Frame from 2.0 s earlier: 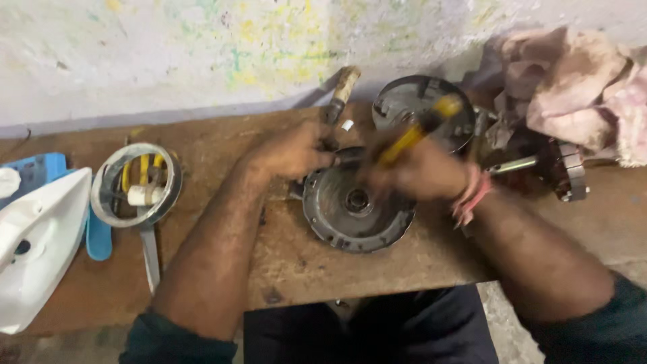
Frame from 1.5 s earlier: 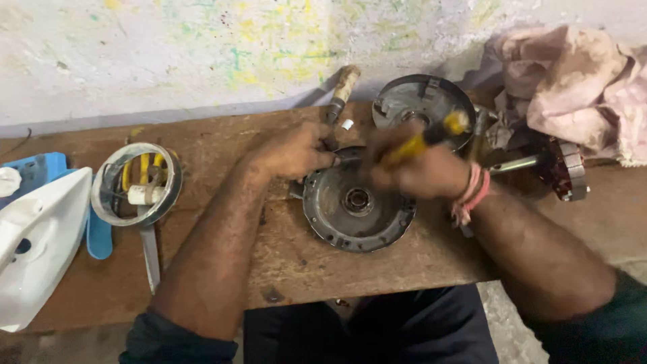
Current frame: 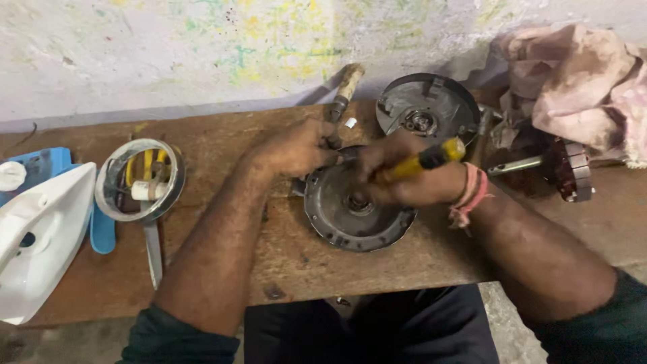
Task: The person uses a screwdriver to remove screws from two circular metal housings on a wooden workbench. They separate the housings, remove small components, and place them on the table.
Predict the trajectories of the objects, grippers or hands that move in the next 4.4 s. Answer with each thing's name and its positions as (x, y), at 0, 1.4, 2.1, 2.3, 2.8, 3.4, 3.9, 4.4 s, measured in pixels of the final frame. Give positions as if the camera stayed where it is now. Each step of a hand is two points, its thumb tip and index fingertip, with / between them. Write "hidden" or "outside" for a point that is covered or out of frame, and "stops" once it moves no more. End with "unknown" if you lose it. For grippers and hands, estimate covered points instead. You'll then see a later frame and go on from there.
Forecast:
yellow-handled screwdriver with black tape: (406, 168) (418, 132) (404, 128) (420, 132) (427, 123) (411, 144) (417, 136) (420, 126)
left hand: (340, 163)/(335, 151) (323, 168)/(315, 159) (337, 165)/(330, 133) (330, 166)/(323, 138) (332, 166)/(322, 146) stops
right hand: (365, 194)/(373, 190) (377, 150)/(373, 146) (374, 158)/(372, 157) (381, 158)/(374, 149) (374, 151)/(373, 148) (379, 170)/(368, 158) (376, 164)/(367, 158) (372, 157)/(371, 150)

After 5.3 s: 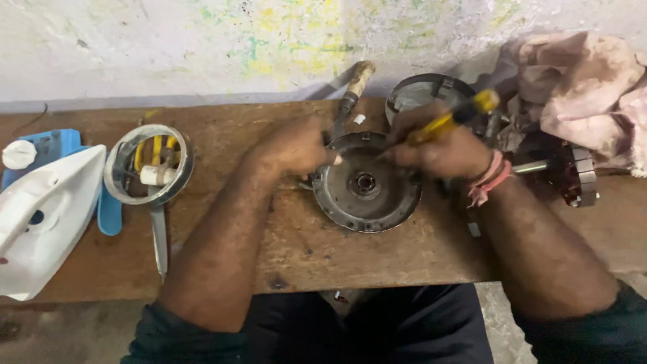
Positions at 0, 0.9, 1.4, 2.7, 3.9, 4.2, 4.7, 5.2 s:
yellow-handled screwdriver with black tape: (434, 128) (447, 111) (418, 128) (444, 120) (450, 131) (454, 136) (443, 147) (472, 116)
left hand: (337, 163)/(329, 146) (339, 162)/(333, 146) (338, 161)/(329, 130) (342, 160)/(335, 146) (341, 165)/(333, 140) (340, 168)/(334, 146) (340, 164)/(329, 150) (355, 134)/(347, 98)
right hand: (382, 154)/(379, 151) (388, 143)/(392, 143) (391, 160)/(389, 150) (392, 153)/(391, 150) (417, 166)/(415, 161) (412, 172)/(409, 169) (410, 173)/(409, 167) (408, 134)/(412, 131)

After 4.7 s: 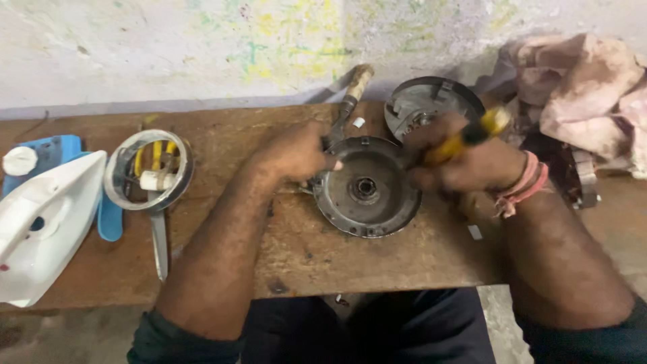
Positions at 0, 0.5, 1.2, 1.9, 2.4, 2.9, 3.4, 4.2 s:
yellow-handled screwdriver with black tape: (446, 151) (474, 120) (320, 134) (283, 203) (314, 203) (296, 219) (310, 211) (328, 203)
left hand: (342, 168)/(332, 154) (357, 138)/(349, 103) (342, 158)/(335, 158) (331, 194)/(332, 185) (342, 195)/(345, 182) (334, 203)/(334, 198) (334, 200)/(337, 189) (346, 192)/(346, 187)
right hand: (412, 177)/(412, 171) (410, 138)/(414, 135) (376, 197)/(355, 131) (372, 203)/(351, 134) stops

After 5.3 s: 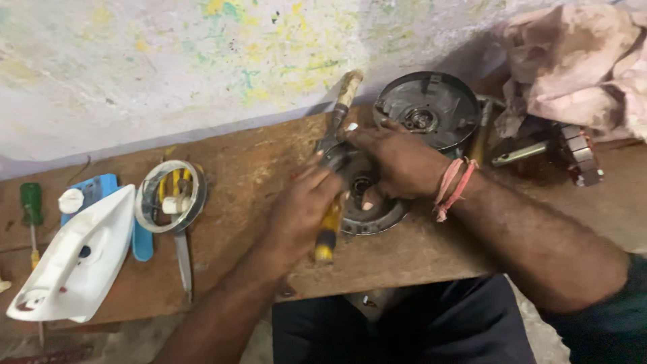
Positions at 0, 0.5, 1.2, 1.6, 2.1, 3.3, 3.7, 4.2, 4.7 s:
yellow-handled screwdriver with black tape: (331, 217) (309, 231) (322, 221) (319, 187) (396, 85) (425, 128) (412, 134) (438, 120) (419, 141)
left hand: (337, 198)/(339, 189) (327, 215)/(324, 211) (336, 202)/(332, 198) (338, 182)/(336, 169) (351, 155)/(327, 114) (346, 158)/(347, 140) stops
right hand: (376, 191)/(344, 133) (378, 190)/(346, 135) (379, 187)/(344, 133) (358, 189)/(343, 124) (386, 114)/(379, 111) (382, 155)/(380, 150) (385, 150)/(383, 147) (395, 149)/(396, 146) (392, 166)/(384, 163)

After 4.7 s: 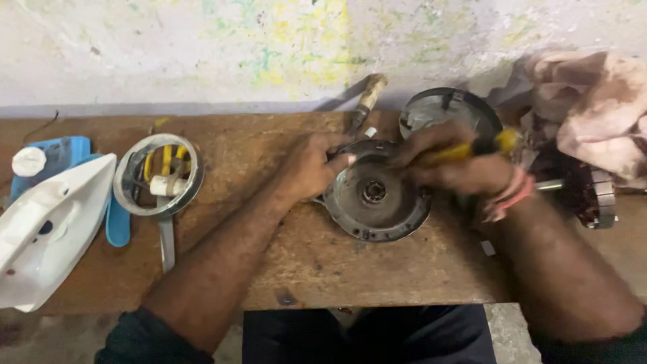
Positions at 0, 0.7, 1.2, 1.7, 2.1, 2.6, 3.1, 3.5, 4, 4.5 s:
yellow-handled screwdriver with black tape: (447, 155) (443, 156) (449, 153) (469, 148) (458, 155) (431, 126) (408, 118) (408, 115) (404, 126) (408, 127)
right hand: (413, 176)/(406, 171) (415, 175)/(403, 167) (421, 178)/(400, 165) (416, 172)/(405, 160) (430, 180)/(393, 171) (391, 150)/(402, 145) (376, 157)/(379, 149) (374, 157)/(371, 143) (373, 162)/(372, 140) (372, 162)/(372, 137)

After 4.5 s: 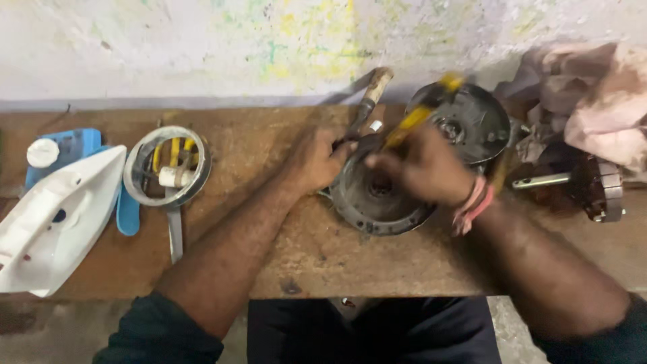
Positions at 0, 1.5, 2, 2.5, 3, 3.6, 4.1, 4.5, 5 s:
yellow-handled screwdriver with black tape: (413, 119) (435, 89) (423, 95) (416, 105) (455, 94) (455, 100) (425, 106) (437, 109) (455, 115)
right hand: (376, 154)/(377, 130) (389, 138)/(399, 131) (386, 142)/(392, 132) (387, 148)/(391, 139) (393, 134)/(399, 128) (392, 140)/(399, 127) (391, 151)/(400, 130) (390, 147)/(394, 135) (396, 157)/(398, 149)

